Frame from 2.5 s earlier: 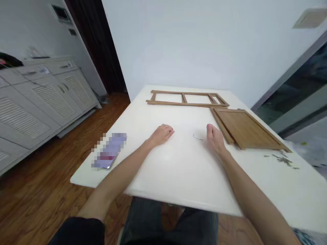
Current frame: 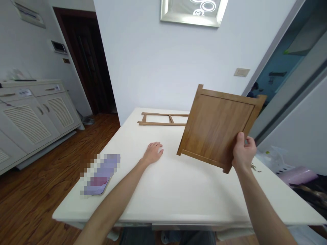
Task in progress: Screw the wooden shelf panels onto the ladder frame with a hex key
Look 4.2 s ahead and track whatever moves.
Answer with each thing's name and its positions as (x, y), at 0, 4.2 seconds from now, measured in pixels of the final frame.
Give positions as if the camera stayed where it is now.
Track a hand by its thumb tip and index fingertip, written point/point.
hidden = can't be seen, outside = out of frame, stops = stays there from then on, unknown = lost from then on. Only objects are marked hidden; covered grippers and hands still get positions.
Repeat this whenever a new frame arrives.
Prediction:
wooden shelf panel: (220, 129) (235, 156)
right hand: (239, 132)/(236, 137) (204, 150)/(192, 148)

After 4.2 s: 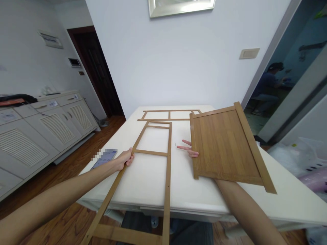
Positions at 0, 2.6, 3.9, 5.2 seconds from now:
wooden shelf panel: (225, 146) (185, 124) hidden (270, 122)
right hand: (194, 141)/(183, 141) (206, 128)/(200, 136) unknown

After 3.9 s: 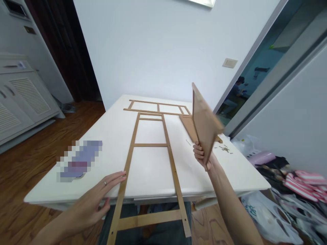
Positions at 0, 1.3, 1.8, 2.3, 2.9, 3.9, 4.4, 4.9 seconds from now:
wooden shelf panel: hidden (252, 123) (315, 101) outside outside (275, 100) (257, 89) (238, 76)
wooden ladder frame: (151, 145) hidden (157, 110) (171, 136) (177, 138) (168, 141) (168, 140) (170, 141)

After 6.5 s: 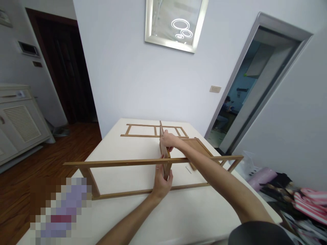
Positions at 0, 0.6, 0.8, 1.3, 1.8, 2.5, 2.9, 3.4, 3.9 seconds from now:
small metal screw: hidden hidden hidden hidden hidden (237, 171) (177, 163) (169, 164) (170, 159)
right hand: (157, 141)/(160, 140) (163, 144)/(165, 141) (168, 138)/(170, 132) (231, 175)/(233, 175) (227, 176)/(230, 174) (237, 170)/(242, 172) (183, 169)/(180, 167) (173, 168)/(170, 170) (172, 163)/(170, 157)

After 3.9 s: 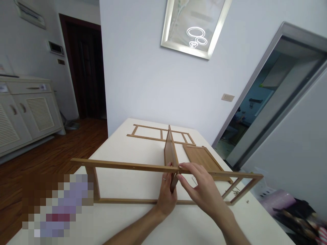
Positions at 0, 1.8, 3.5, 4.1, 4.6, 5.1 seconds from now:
wooden shelf panel: (170, 152) (171, 151) (170, 141) (172, 142) stops
left hand: (172, 182)/(171, 167) (172, 191)/(170, 168) (175, 142)/(174, 159) (177, 143)/(176, 162) stops
right hand: (181, 174)/(179, 167) (179, 174)/(174, 173) unknown

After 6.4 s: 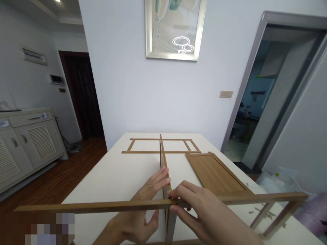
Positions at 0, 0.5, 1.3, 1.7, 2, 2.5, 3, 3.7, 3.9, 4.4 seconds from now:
left hand: (161, 212)/(169, 182) (165, 212)/(177, 181) (165, 210)/(178, 186) stops
right hand: (177, 205)/(170, 203) (174, 207)/(172, 206) (179, 215)/(170, 194) outside (198, 204)/(200, 197) (195, 204)/(196, 196) (194, 204)/(198, 200) (190, 200)/(190, 206) (187, 202)/(190, 209) (190, 199)/(190, 210)

